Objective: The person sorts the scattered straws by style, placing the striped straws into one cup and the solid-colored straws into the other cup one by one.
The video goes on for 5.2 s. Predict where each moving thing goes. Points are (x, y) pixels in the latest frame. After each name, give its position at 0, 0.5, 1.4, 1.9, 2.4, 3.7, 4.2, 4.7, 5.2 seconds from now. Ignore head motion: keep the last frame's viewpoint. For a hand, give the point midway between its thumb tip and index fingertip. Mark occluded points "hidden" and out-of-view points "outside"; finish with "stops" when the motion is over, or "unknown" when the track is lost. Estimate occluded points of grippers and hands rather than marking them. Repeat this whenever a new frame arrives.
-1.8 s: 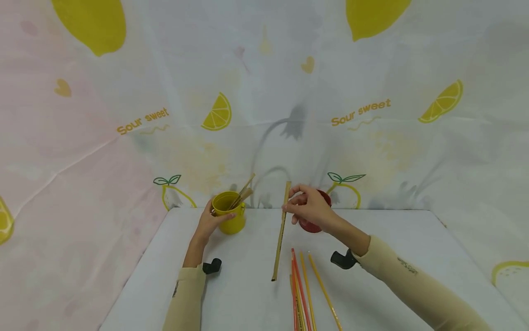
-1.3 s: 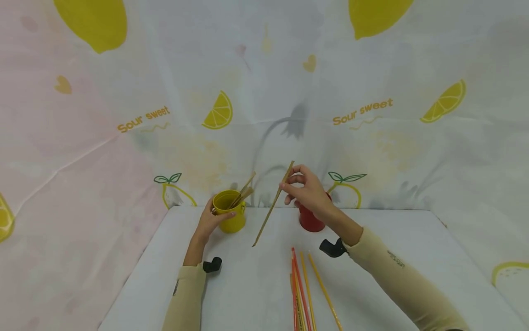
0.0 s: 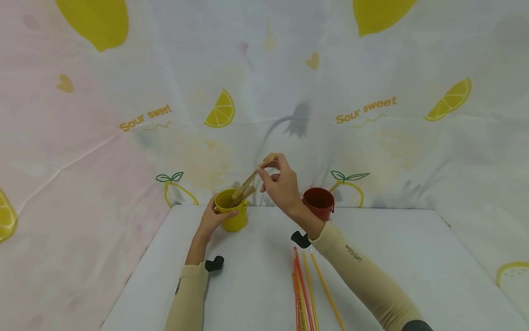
tan patterned straw: (251, 180) (244, 192) (239, 198) (242, 198) stops
right hand: (255, 167) (244, 182) (238, 196) (244, 197) (252, 208) (279, 263) (291, 289) (300, 277) (295, 283)

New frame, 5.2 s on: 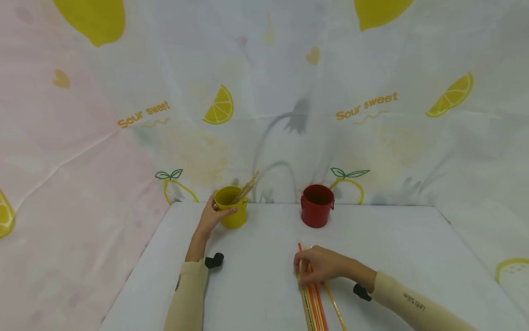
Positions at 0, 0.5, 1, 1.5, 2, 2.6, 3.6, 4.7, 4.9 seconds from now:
tan patterned straw: (305, 303) (305, 304) (306, 304) (312, 307) (313, 306) (309, 284) (291, 243) (265, 188) (264, 172)
right hand: (295, 280) (291, 285) (291, 285) (292, 285) (293, 283) (292, 259) (285, 211) (272, 163) (269, 159)

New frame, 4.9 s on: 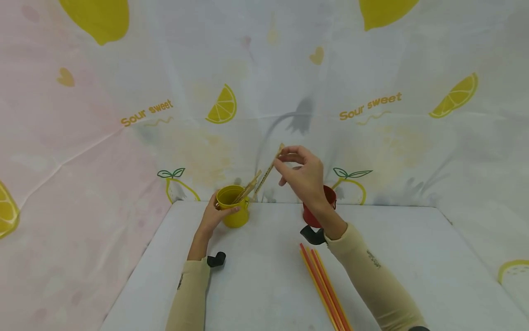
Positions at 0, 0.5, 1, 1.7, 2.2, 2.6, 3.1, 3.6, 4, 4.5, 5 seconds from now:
tan patterned straw: (268, 172) (257, 174) (249, 182) (242, 195) (241, 197) (245, 195) stops
right hand: (273, 158) (266, 156) (253, 167) (241, 185) (240, 194) (242, 197) (253, 202) (271, 215) (283, 230) (301, 253) (313, 270)

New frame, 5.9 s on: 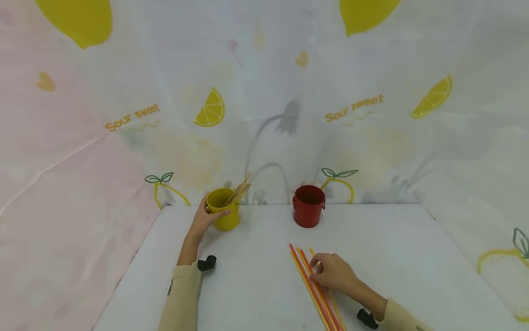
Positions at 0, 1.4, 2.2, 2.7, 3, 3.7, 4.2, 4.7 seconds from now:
left hand: (215, 202) (210, 201) (262, 214) (285, 203) (289, 200) (303, 200) stops

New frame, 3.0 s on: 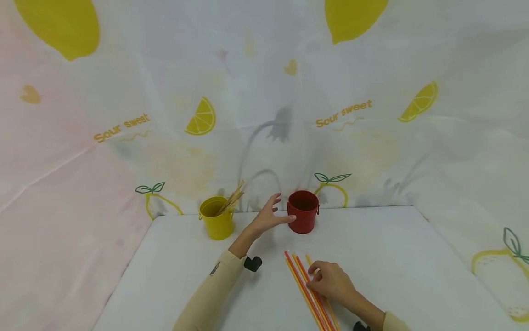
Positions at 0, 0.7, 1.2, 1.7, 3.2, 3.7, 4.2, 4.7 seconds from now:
solid red straw: (316, 297) (316, 297) (316, 297) (316, 297) (316, 295) (318, 293) (328, 280) (334, 264)
left hand: (283, 205) (297, 205) stops
right hand: (302, 283) (302, 283) (302, 283) (302, 283) (302, 281) (305, 279) (313, 259) (319, 238)

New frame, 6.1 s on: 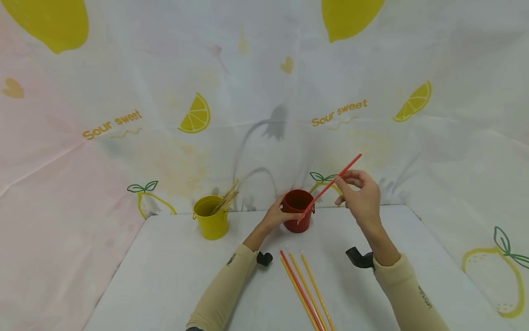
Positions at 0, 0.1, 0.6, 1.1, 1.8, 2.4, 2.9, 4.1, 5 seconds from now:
solid red straw: (329, 187) (332, 183) (337, 176) (334, 181) (326, 193) (317, 198) (322, 200) stops
right hand: (335, 178) (337, 176) (344, 169) (339, 175) (326, 191) (315, 197) (316, 205) (309, 254) (307, 275)

